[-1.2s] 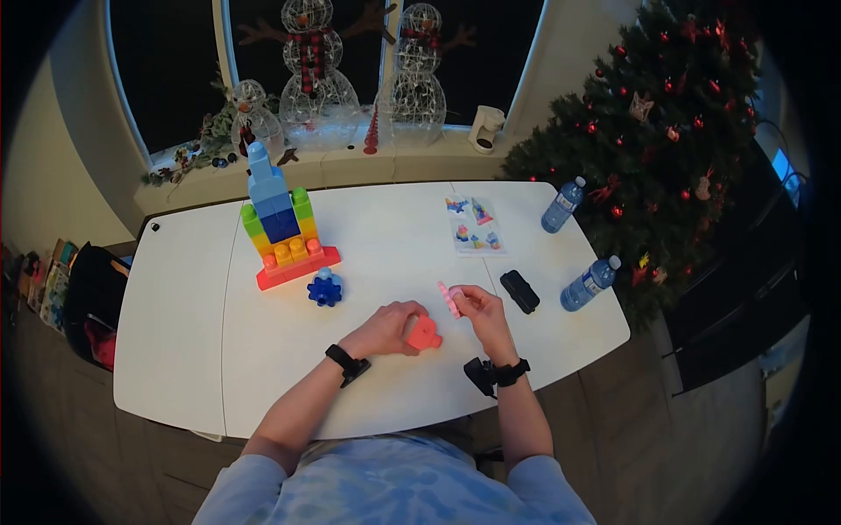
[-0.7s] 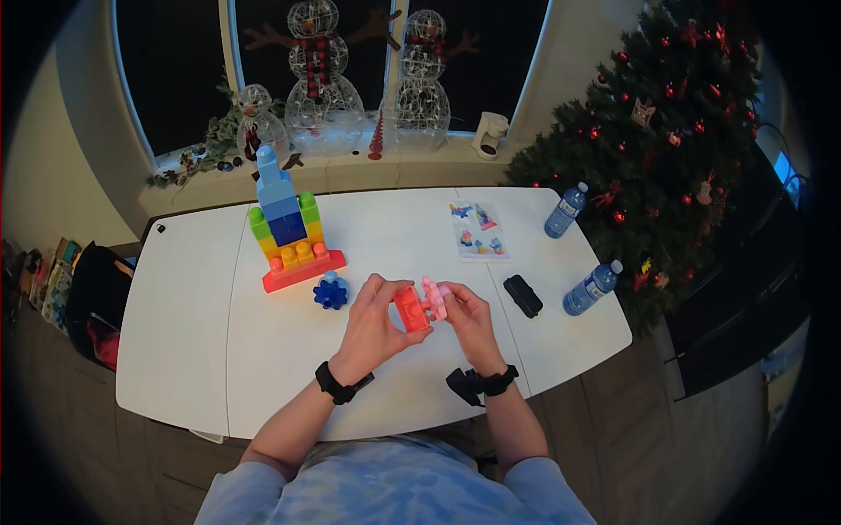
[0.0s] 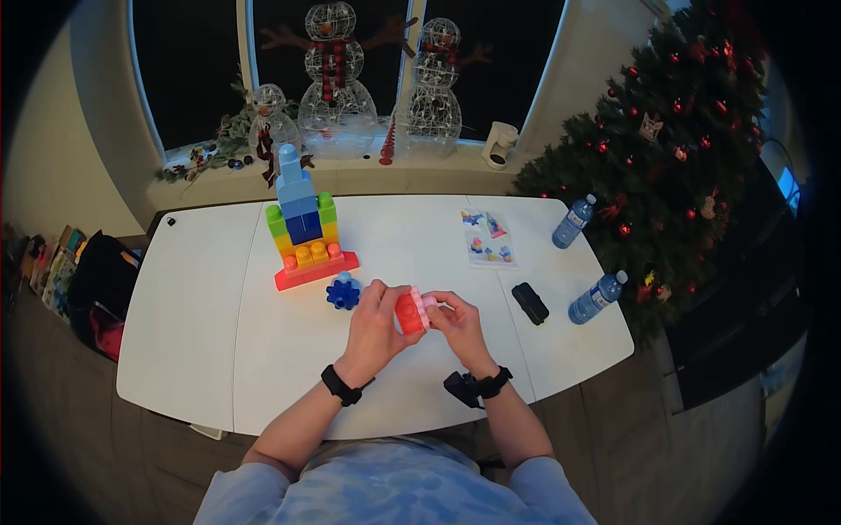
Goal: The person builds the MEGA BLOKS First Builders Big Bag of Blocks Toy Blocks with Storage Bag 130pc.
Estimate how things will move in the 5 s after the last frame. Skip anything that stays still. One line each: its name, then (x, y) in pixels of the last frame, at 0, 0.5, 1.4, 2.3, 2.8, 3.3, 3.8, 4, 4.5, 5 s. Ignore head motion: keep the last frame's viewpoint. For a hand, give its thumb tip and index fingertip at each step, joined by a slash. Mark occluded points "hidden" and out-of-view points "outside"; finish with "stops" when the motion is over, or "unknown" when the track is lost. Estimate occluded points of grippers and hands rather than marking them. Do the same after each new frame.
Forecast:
coral red block: (407, 314) (402, 289) (396, 297) (390, 283) (324, 243) (322, 254) (326, 250) (323, 239) (320, 237) (317, 236)
pink gear piece: (422, 307) (408, 288) (401, 292) (396, 288) (336, 252) (330, 264) (333, 264) (331, 253) (328, 249) (324, 249)
blue gear block: (343, 293) (349, 294) (294, 255) stops
left hand: (419, 325)/(408, 286) (353, 311)/(353, 265) (302, 268)/(287, 234) stops
right hand: (427, 303)/(424, 293) (414, 294)/(414, 276) (395, 300)/(401, 279) (390, 294)/(396, 271) (331, 250)/(340, 229) (331, 259)/(330, 243) (343, 254)/(338, 246) (344, 242)/(337, 227) (333, 236)/(327, 224) (326, 234)/(323, 225)

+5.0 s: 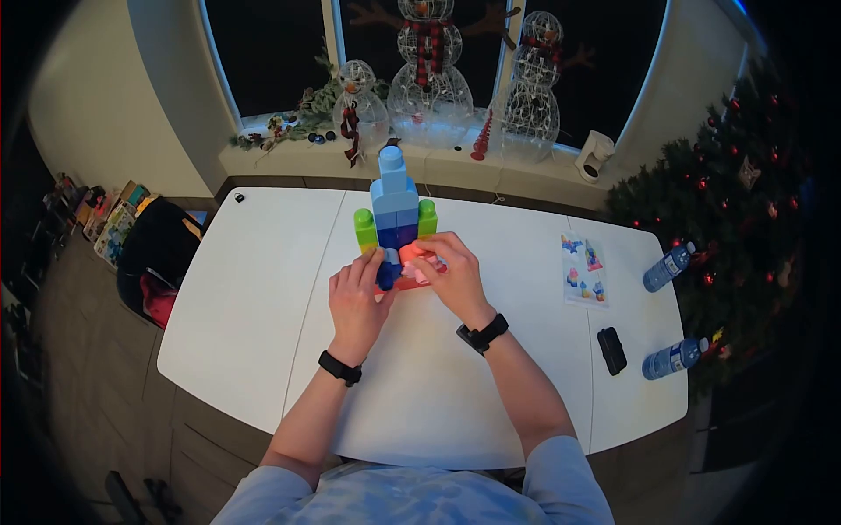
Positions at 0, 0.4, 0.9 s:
left hand: (391, 288)/(381, 248) (395, 287)/(382, 247) (380, 288)/(361, 245)
right hand: (422, 253)/(420, 242) (422, 254)/(418, 245) (455, 240)/(445, 227)

